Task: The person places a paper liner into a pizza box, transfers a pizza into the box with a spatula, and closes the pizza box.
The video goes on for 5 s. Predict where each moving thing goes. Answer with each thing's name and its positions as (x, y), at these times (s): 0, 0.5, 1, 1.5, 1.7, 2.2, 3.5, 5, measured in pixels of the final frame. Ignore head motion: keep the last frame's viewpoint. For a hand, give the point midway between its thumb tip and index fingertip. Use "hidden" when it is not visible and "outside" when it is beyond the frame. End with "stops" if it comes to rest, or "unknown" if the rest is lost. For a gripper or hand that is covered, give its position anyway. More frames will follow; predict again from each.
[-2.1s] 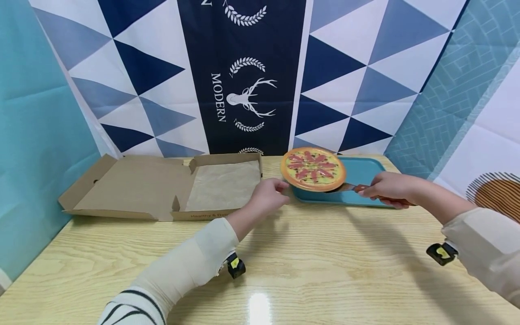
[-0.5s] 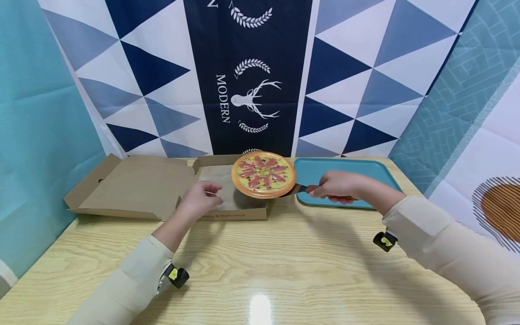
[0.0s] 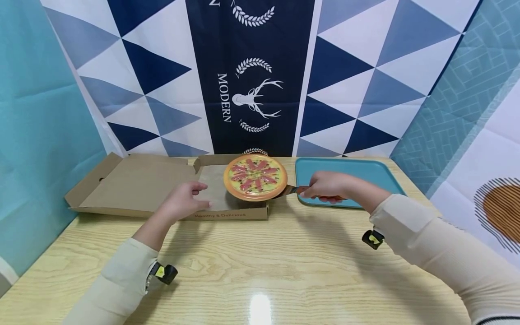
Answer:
round toy pizza: (255, 177) (244, 177) (241, 176) (240, 176) (240, 176) (231, 181) stops
metal spatula with wooden handle: (292, 190) (280, 188) (276, 188) (274, 186) (274, 184) (264, 183) hidden (273, 180)
left hand: (217, 195) (198, 195) (197, 202) stops
right hand: (317, 198) (304, 197) (299, 195) (297, 191) (295, 190) (283, 187) (277, 166) (298, 159)

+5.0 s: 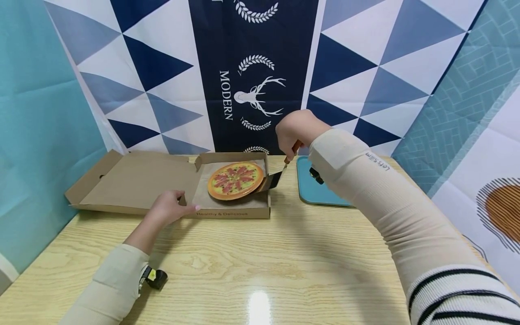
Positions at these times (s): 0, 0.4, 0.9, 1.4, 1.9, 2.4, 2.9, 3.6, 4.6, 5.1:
metal spatula with wooden handle: (275, 179) (279, 177) (283, 175) (292, 166) (300, 173) (320, 187) (321, 194) (346, 190) (377, 189) (385, 188)
right hand: (301, 157) (302, 151) (306, 150) (323, 142) (349, 168) (351, 196) (354, 212) (372, 209) (400, 210) (409, 209)

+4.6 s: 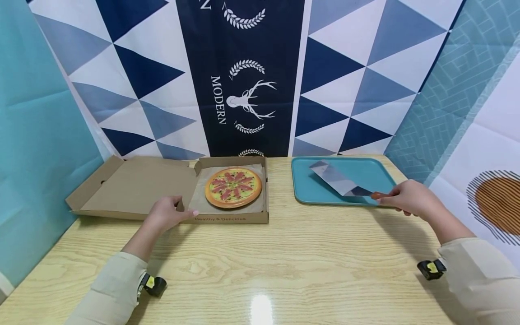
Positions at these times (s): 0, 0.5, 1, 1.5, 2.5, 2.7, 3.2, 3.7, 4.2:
metal spatula with wooden handle: (353, 190) (360, 188) (365, 189) (369, 190) (375, 191) stops

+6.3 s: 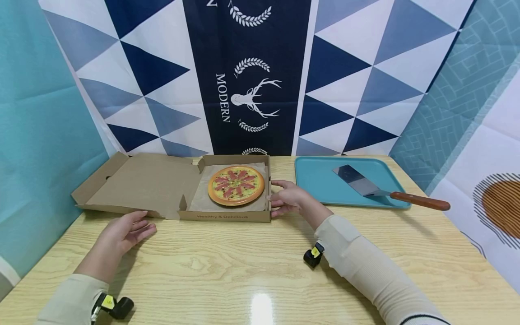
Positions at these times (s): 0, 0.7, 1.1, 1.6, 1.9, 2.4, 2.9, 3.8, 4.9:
round toy pizza: (236, 185) (236, 185) (236, 185) (235, 187) (234, 188) (234, 191) (234, 195) (234, 195) (235, 200)
cardboard pizza box: (196, 188) (195, 186) (195, 183) (194, 181) (194, 179) (195, 178) (196, 178) (197, 178) (204, 180)
left hand: (156, 213) (145, 203) (147, 200) (150, 195) (151, 193) (155, 190) (155, 190) (156, 191) (159, 184)
right hand: (278, 190) (278, 190) (278, 190) (276, 193) (275, 196) (274, 202) (274, 208) (280, 167) (289, 180)

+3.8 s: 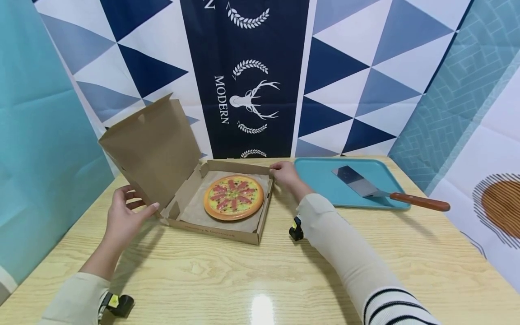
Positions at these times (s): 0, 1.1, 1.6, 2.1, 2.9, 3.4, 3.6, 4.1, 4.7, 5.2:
round toy pizza: (233, 197) (235, 202) (236, 206) (239, 209) (244, 209) (246, 209) (247, 209) stops
cardboard pizza box: (196, 181) (203, 183) (209, 184) (217, 185) (226, 184) (232, 183) (235, 183) (242, 181) stops
left hand: (155, 195) (157, 187) (163, 183) (172, 178) (184, 170) (191, 166) (195, 163) (205, 162) (211, 161) (213, 160)
right hand: (279, 168) (288, 182) (293, 191) (298, 198) (303, 205) (305, 211) (306, 213) (308, 218) (306, 224) (308, 203)

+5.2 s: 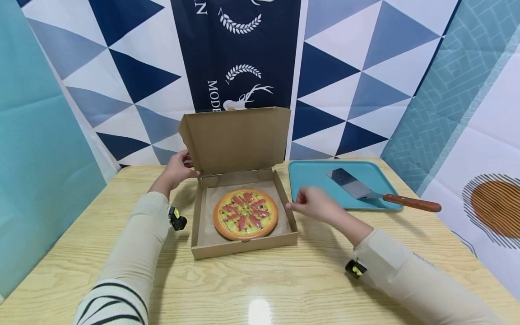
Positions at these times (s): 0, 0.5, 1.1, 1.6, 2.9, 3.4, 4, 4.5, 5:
round toy pizza: (245, 214) (245, 214) (245, 214) (245, 214) (245, 214) (245, 214) (246, 205) (247, 201) (247, 201)
left hand: (207, 164) (206, 165) (200, 142) (198, 138) (199, 120) (191, 114) (194, 123) (197, 131) (200, 144)
right hand: (302, 206) (295, 149) (288, 130) (287, 128) (284, 110) (287, 100) (283, 112) (287, 123) (288, 138)

